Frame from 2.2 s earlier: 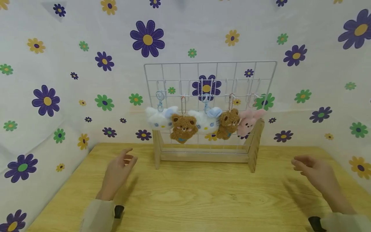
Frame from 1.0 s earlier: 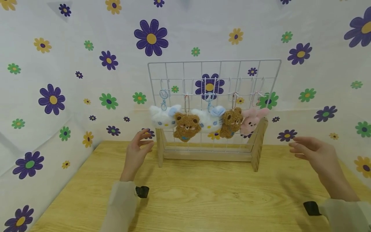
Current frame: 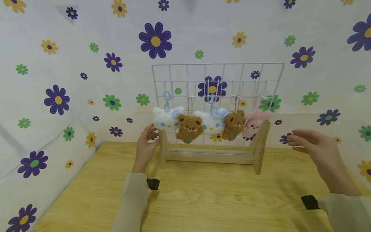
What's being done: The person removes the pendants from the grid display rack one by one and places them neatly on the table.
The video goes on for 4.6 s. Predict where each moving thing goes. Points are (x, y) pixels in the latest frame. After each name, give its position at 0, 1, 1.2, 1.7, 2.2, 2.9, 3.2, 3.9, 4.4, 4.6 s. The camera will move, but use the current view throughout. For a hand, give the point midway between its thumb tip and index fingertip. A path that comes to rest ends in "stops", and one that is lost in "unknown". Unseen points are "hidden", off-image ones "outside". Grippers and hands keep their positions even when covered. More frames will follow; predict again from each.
right hand: (289, 134) (281, 120) (279, 117) (274, 112) (273, 109) (269, 104) (266, 102) (261, 101) stops

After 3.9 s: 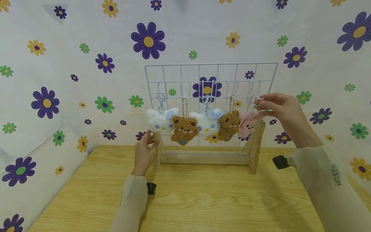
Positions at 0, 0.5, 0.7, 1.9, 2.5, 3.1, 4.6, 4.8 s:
pink plush bunny keychain: (248, 124) (248, 123) (249, 124) (254, 130) (254, 136) (252, 140) (250, 155) (251, 158)
right hand: (256, 101) (253, 100) (253, 100) (261, 100) (258, 107) (257, 113) (253, 128) (255, 131)

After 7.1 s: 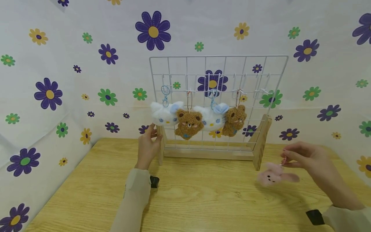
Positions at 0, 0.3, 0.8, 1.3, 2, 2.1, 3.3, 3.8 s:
pink plush bunny keychain: (273, 175) (282, 177) (290, 188) (292, 195) (276, 188) (275, 188) (272, 187) (272, 187)
right hand: (280, 151) (289, 153) (296, 161) (288, 163) (275, 161) (275, 161) (274, 147) (273, 140)

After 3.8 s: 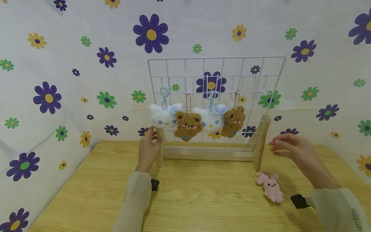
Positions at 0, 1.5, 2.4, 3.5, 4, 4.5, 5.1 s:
right hand: (272, 141) (253, 114) (248, 106) (242, 101) (239, 98) (238, 100) (239, 102)

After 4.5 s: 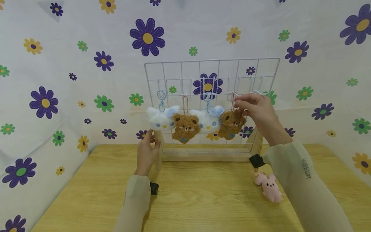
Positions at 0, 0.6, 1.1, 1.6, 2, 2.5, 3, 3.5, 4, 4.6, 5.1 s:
brown plush bear keychain: (232, 124) (231, 129) (234, 131) (235, 133) (237, 137) (239, 141) (239, 142) (243, 147) (245, 150) (250, 149) (253, 152)
right hand: (234, 101) (235, 102) (239, 103) (240, 103) (239, 109) (241, 114) (245, 114) (247, 119) (250, 124) (254, 127) (257, 128)

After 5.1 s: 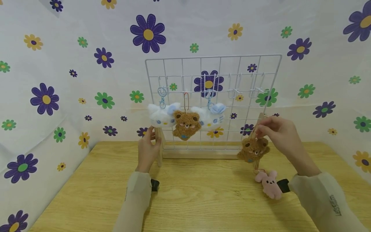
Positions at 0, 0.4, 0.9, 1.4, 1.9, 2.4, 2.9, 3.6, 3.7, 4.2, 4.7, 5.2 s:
brown plush bear keychain: (253, 150) (253, 155) (255, 158) (257, 167) (260, 173) (262, 181) (262, 185) (255, 181) (255, 182) (252, 183) stops
right hand: (257, 126) (258, 129) (259, 135) (260, 142) (262, 149) (265, 157) (262, 158) (254, 155) (253, 156) (247, 158) (244, 160) (247, 152)

